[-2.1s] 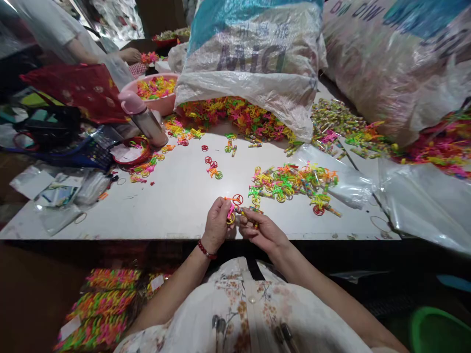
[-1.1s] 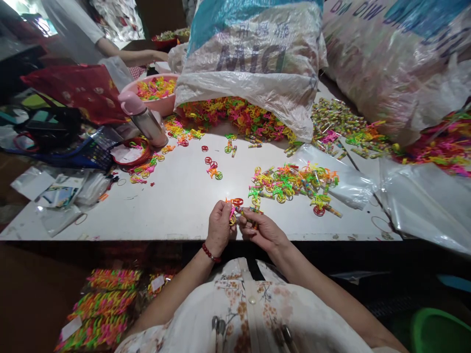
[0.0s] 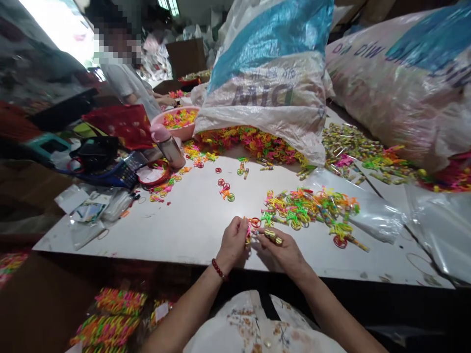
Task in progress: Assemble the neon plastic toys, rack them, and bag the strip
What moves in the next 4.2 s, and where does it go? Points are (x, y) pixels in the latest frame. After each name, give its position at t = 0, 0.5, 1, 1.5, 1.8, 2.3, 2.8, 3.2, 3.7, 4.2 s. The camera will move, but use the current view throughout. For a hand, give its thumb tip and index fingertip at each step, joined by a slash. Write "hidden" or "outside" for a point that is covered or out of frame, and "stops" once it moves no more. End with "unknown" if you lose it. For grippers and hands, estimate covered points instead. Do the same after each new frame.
pink toy bicycle: (251, 230) (280, 206) (280, 206) (280, 206) (280, 206) (280, 206) (280, 206) hidden hidden hidden
orange toy bicycle: (227, 192) (229, 194) (240, 228) (246, 234) (248, 233) (249, 234) (251, 232) (266, 221) hidden hidden
bunch of small candy tubes: (272, 236) (275, 230) (262, 230) (265, 238) (269, 237) (268, 238) (266, 243) (284, 232) (264, 251) (258, 254)
small red toy wheels: (220, 176) (220, 176) (220, 176) (220, 176) (220, 176) (220, 176) (220, 176) (220, 176) (200, 168) (193, 177)
left hand: (245, 219)/(245, 231) (231, 194)/(225, 193) (237, 213)/(236, 219) (245, 217)/(244, 224) (247, 216)/(245, 223) (248, 217)/(246, 224) (246, 219)/(244, 225) (246, 204)/(249, 212) (212, 174)/(212, 172) (252, 169)/(246, 163)
right hand: (260, 234)/(256, 232) (262, 228)/(261, 228) (250, 230)/(246, 229) (253, 238)/(247, 232) (258, 235)/(252, 231) (258, 236)/(252, 233) (256, 240)/(250, 240) (278, 229)/(270, 225) (266, 255)/(254, 248) (264, 259)/(251, 249)

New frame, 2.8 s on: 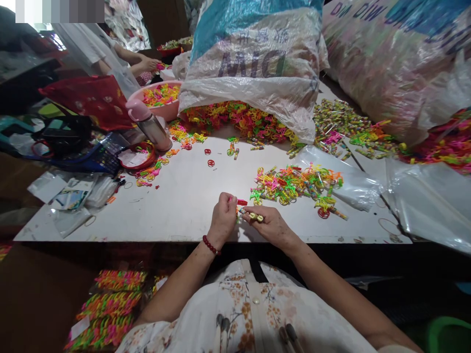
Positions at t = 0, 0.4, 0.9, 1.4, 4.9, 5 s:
orange toy bicycle: (240, 208) (254, 196) hidden hidden hidden hidden
bunch of small candy tubes: (254, 217) (271, 206) (253, 225) (248, 229) (226, 179) (225, 179)
small red toy wheels: (209, 157) (209, 157) (187, 149) (180, 158) hidden hidden
left hand: (235, 197)/(234, 202) (235, 182)/(239, 190) (201, 155)/(200, 153) (242, 149)/(236, 143) unknown
right hand: (244, 215)/(239, 215) (266, 203)/(259, 201) (255, 228)/(244, 223) (253, 232)/(242, 225) (219, 177)/(216, 187) (219, 176)/(216, 187)

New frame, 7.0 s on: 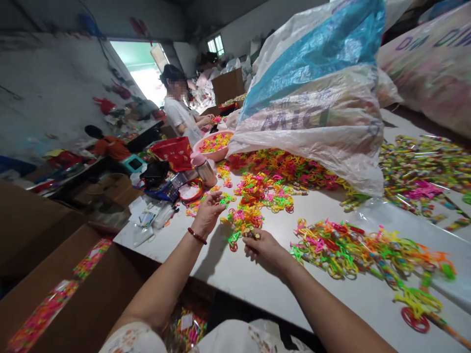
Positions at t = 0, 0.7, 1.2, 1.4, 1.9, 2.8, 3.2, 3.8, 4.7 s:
bunch of small candy tubes: (252, 235) (260, 249) (280, 278) (281, 282) (284, 300) (276, 310) (318, 275) (278, 278) (274, 286)
green toy bicycle: (225, 199) (234, 252) (252, 277) (252, 283) (260, 293) (259, 292) (296, 258) stops
green toy bicycle: (234, 239) (234, 239) (234, 239) (234, 239) (234, 239) (234, 239) (238, 232) (248, 253) (257, 266)
left hand: (227, 207)/(221, 194) (235, 258)/(236, 252) (257, 277)/(257, 277) (257, 279)/(256, 275) (258, 276)/(257, 284) (261, 274)/(259, 284) (241, 247)/(234, 241) (240, 259)/(237, 261) (249, 265)/(248, 273)
right hand: (242, 239)/(245, 243) (246, 254)/(243, 246) (260, 279)/(262, 274) (264, 282)/(264, 277) (269, 299)/(269, 298) (272, 308)/(261, 296) (314, 276)/(306, 253) (260, 279)/(263, 268) (264, 285)/(264, 289)

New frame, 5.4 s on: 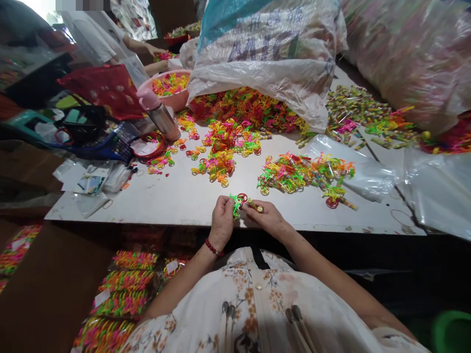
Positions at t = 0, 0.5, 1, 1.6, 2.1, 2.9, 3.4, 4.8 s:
bunch of small candy tubes: (255, 206) (248, 215) (295, 181) (250, 202) (254, 204) (255, 204) (249, 213) (254, 192)
green toy bicycle: (238, 204) (238, 207) (290, 176) hidden hidden hidden hidden hidden
orange toy bicycle: (222, 177) (222, 177) (221, 174) (216, 191) (238, 200) (239, 204) (240, 204) hidden
left hand: (232, 199)/(233, 205) (233, 200)/(233, 208) (232, 180)/(222, 177) (219, 194)/(217, 189) (237, 199)/(236, 197) (238, 196)/(236, 203) (234, 198)/(234, 206) (227, 189)/(228, 190)
right hand: (241, 207)/(244, 214) (241, 215)/(247, 225) (290, 180)/(290, 169) (242, 202)/(240, 205) (244, 203)/(241, 205) (244, 203)/(241, 209) (241, 211)/(242, 220) (241, 196)/(240, 189)

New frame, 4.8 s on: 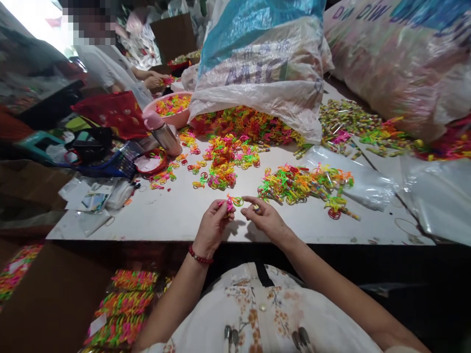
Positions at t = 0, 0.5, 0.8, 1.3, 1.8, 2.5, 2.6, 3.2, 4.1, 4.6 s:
bunch of small candy tubes: (255, 206) (253, 212) (250, 209) (244, 218) (241, 219) (239, 226) (240, 226) hidden hidden hidden
pink toy bicycle: (232, 205) (236, 221) (233, 217) (237, 217) (237, 217) (238, 222) (239, 224) hidden hidden hidden
pink toy bicycle: hidden hidden hidden hidden hidden hidden hidden (214, 179) (207, 202) (204, 204)
left hand: (228, 204)/(228, 205) (237, 210)/(238, 207) (232, 206)/(230, 208) (231, 207)/(229, 205) (233, 209)/(232, 209) (232, 213)/(230, 212) (235, 211)/(234, 210) (215, 187)/(219, 175) (208, 198)/(206, 199) (205, 201)/(205, 198)
right hand: (242, 210)/(241, 203) (242, 214)/(244, 219) (247, 214)/(244, 206) (241, 218)/(240, 220) (242, 220)/(241, 225) (238, 229)/(235, 232) (241, 227)/(239, 230) (244, 195)/(241, 191) (265, 148)/(263, 146) (262, 147)/(263, 142)

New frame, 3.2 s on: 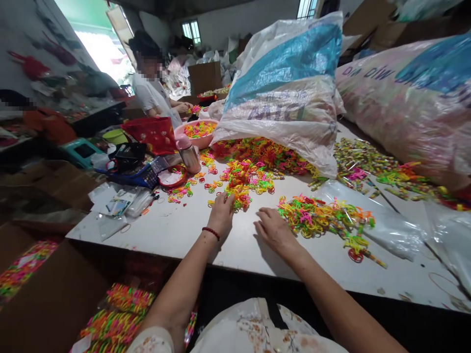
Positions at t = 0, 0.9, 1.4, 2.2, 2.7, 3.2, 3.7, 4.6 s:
pink toy bicycle: (230, 200) (222, 223) (218, 225) (217, 225) (222, 229) (234, 237) (245, 239) (246, 244)
bunch of small candy tubes: hidden (278, 175) (278, 172) (260, 194) (251, 235) (258, 236) (261, 235) (263, 248)
left hand: (230, 208)/(235, 197) (224, 219)/(220, 219) (221, 221)/(220, 218) (216, 219)/(217, 220) (220, 224)/(218, 225) (243, 242)/(233, 235) (243, 235)/(244, 238) (242, 235)/(242, 235)
right hand: (259, 221)/(256, 216) (280, 177)/(278, 174) (276, 175)/(277, 171) (256, 199)/(256, 194) (245, 238)/(246, 240) (248, 238)/(253, 243) (250, 235)/(252, 239) (256, 249)/(250, 246)

